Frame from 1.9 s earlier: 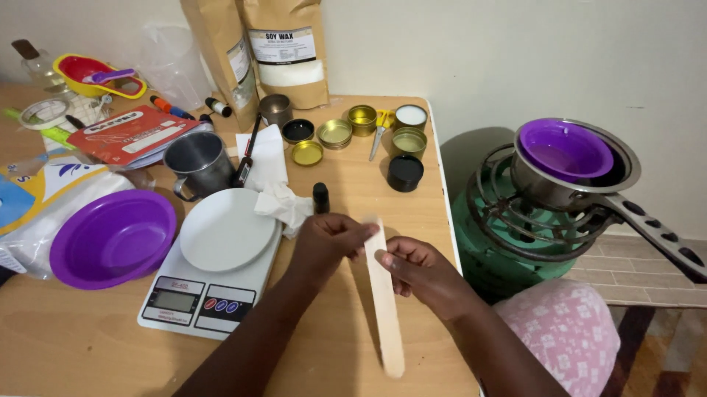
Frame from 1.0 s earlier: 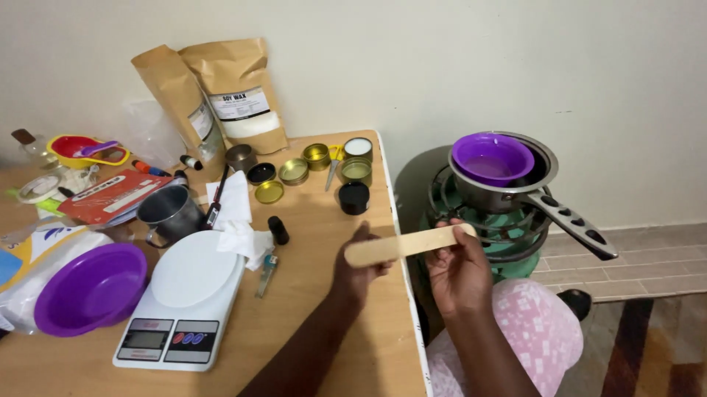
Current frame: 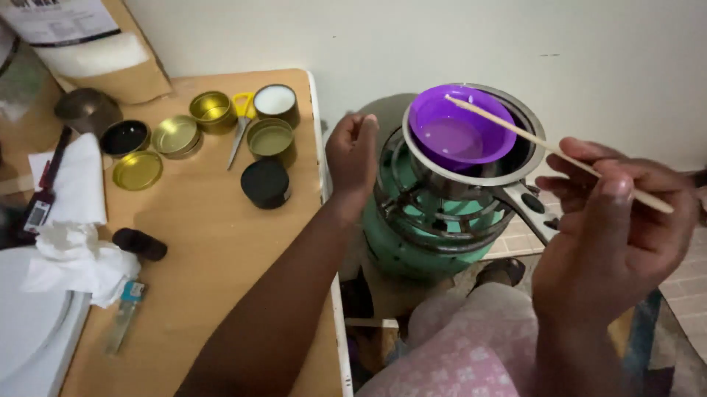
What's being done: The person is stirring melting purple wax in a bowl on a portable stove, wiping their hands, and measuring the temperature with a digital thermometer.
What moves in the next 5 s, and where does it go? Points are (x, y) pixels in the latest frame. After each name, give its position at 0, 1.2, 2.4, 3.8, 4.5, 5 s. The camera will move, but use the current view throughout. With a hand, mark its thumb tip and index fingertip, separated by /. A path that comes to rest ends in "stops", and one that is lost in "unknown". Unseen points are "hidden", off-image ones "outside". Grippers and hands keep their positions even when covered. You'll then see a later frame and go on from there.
flat wooden stirring stick: (558, 153) (440, 168) (158, 342) (358, 279) (451, 250) (548, 154)
crumpled white paper towel: (81, 262) (124, 264) (183, 379) (214, 323) stops
left hand: (371, 117)/(365, 142) (111, 219)/(119, 230) outside (225, 375)/(211, 273) (369, 142)/(378, 136) (389, 152)/(390, 133)
right hand: (617, 171)/(622, 173) (413, 226)/(425, 219) outside (334, 333)/(334, 325) (427, 291)/(427, 293) (569, 171)/(610, 171)

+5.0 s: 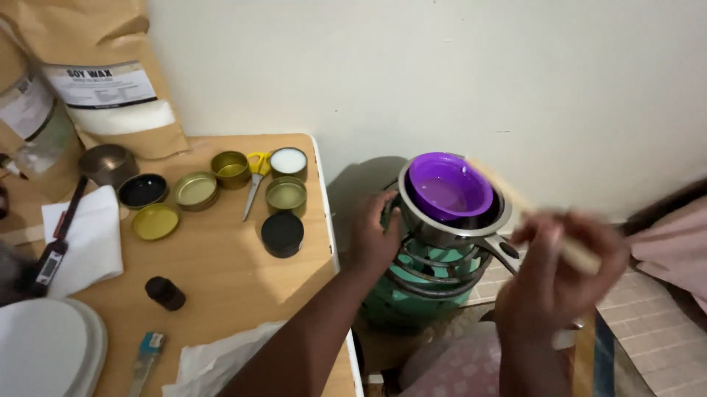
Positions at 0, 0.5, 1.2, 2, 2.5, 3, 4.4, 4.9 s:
flat wooden stirring stick: (530, 213) (470, 179) (487, 176) (517, 179) (525, 177) (516, 179) (500, 182) (514, 177)
left hand: (395, 208)/(394, 192) (363, 166)/(368, 168) (378, 169)/(380, 166) (428, 185)/(413, 165) (423, 184)/(415, 177) (425, 187)/(416, 184) (418, 184)/(412, 189) (414, 182)/(409, 186)
right hand: (546, 224)/(572, 224) (460, 184)/(471, 179) (484, 185)/(496, 180) (550, 170)/(562, 169) (554, 167)/(551, 173) (546, 170)/(539, 174) (528, 167)/(525, 170) (537, 166)/(531, 171)

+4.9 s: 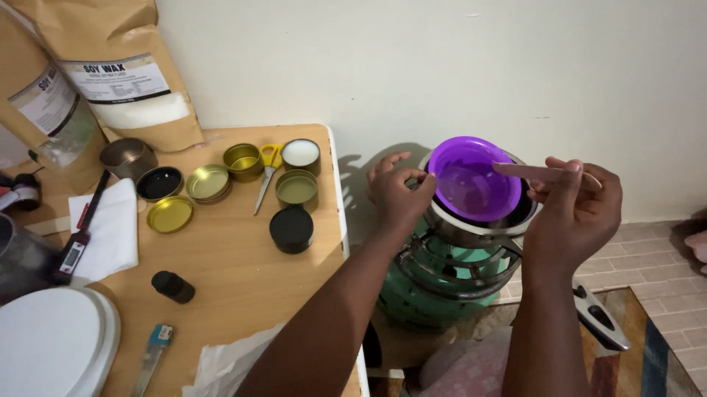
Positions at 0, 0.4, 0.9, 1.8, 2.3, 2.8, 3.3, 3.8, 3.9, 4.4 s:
flat wooden stirring stick: (547, 174) (540, 175) (522, 180) (531, 179) (511, 192) (529, 178) (519, 193) (526, 180) (529, 186) (522, 192)
right hand: (577, 162)/(569, 167) (570, 163)/(561, 165) (559, 163)/(547, 170) (561, 164)/(550, 171) (545, 167)/(532, 175) (562, 165)/(550, 173) (548, 169)/(538, 178) (567, 167)/(554, 171) (572, 167)/(558, 174) (564, 167)/(548, 173)

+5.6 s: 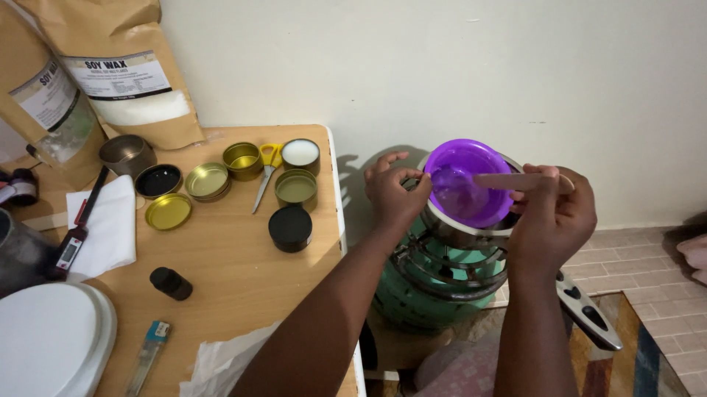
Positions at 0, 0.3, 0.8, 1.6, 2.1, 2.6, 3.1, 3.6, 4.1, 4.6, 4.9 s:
flat wooden stirring stick: (523, 182) (499, 187) (518, 175) (513, 176) (510, 188) (509, 198) (523, 187) (525, 186) (508, 187) (518, 199) (511, 198)
right hand: (551, 169)/(536, 171) (543, 172)/(519, 176) (551, 170)/(536, 169) (544, 169)/(526, 170) (548, 171)/(535, 175) (552, 172)/(539, 176) (552, 173)/(540, 177) (565, 173)/(545, 169) (558, 173)/(535, 171) (567, 179)/(558, 180) (552, 178)/(538, 178)

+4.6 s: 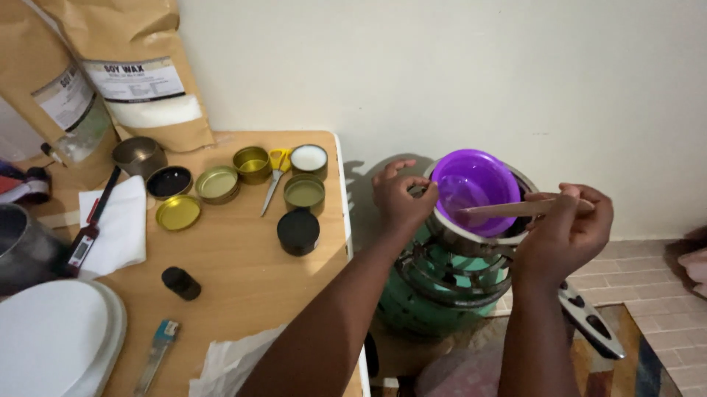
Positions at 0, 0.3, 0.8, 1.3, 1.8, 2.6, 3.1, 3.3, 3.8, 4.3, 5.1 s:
flat wooden stirring stick: (524, 208) (517, 208) (514, 188) (525, 194) (525, 195) (522, 196) (501, 192) (496, 197) (520, 202) (524, 213) (524, 196)
left hand: (434, 186)/(429, 189) (434, 186)/(430, 188) (435, 187)/(431, 190) (434, 182)/(430, 184) (439, 186)/(436, 175) (433, 190)/(431, 179) stops
right hand: (571, 190)/(562, 191) (556, 189)/(544, 188) (552, 182)/(532, 182) (571, 186)/(552, 189) (574, 187)/(554, 190) (570, 186)/(550, 191) (537, 181)/(522, 183) (534, 184)/(522, 180) (557, 186)/(553, 184) (568, 189)/(555, 190) (558, 179)/(555, 187)

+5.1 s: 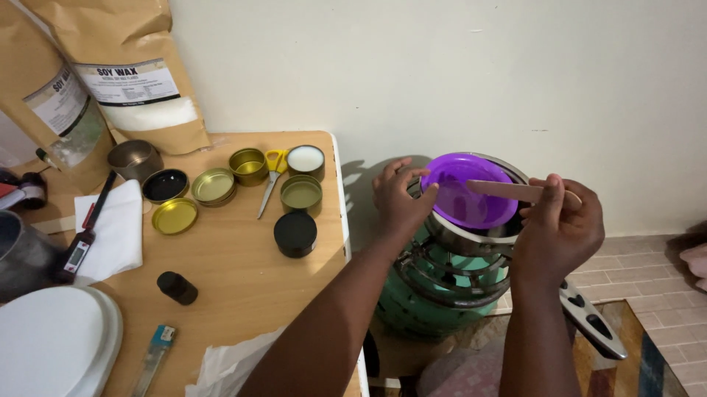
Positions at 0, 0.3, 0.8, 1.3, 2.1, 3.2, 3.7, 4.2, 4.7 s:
flat wooden stirring stick: (523, 192) (523, 194) (521, 194) (526, 198) (510, 189) (506, 187) (523, 192) (516, 193) (498, 196)
right hand: (557, 175)/(553, 182) (556, 176)/(544, 181) (573, 183)/(547, 183) (593, 188)/(560, 184) (541, 181)/(534, 186) (515, 176)/(511, 185) (561, 178)/(533, 177) (581, 187)/(556, 185) (554, 186)/(535, 180)

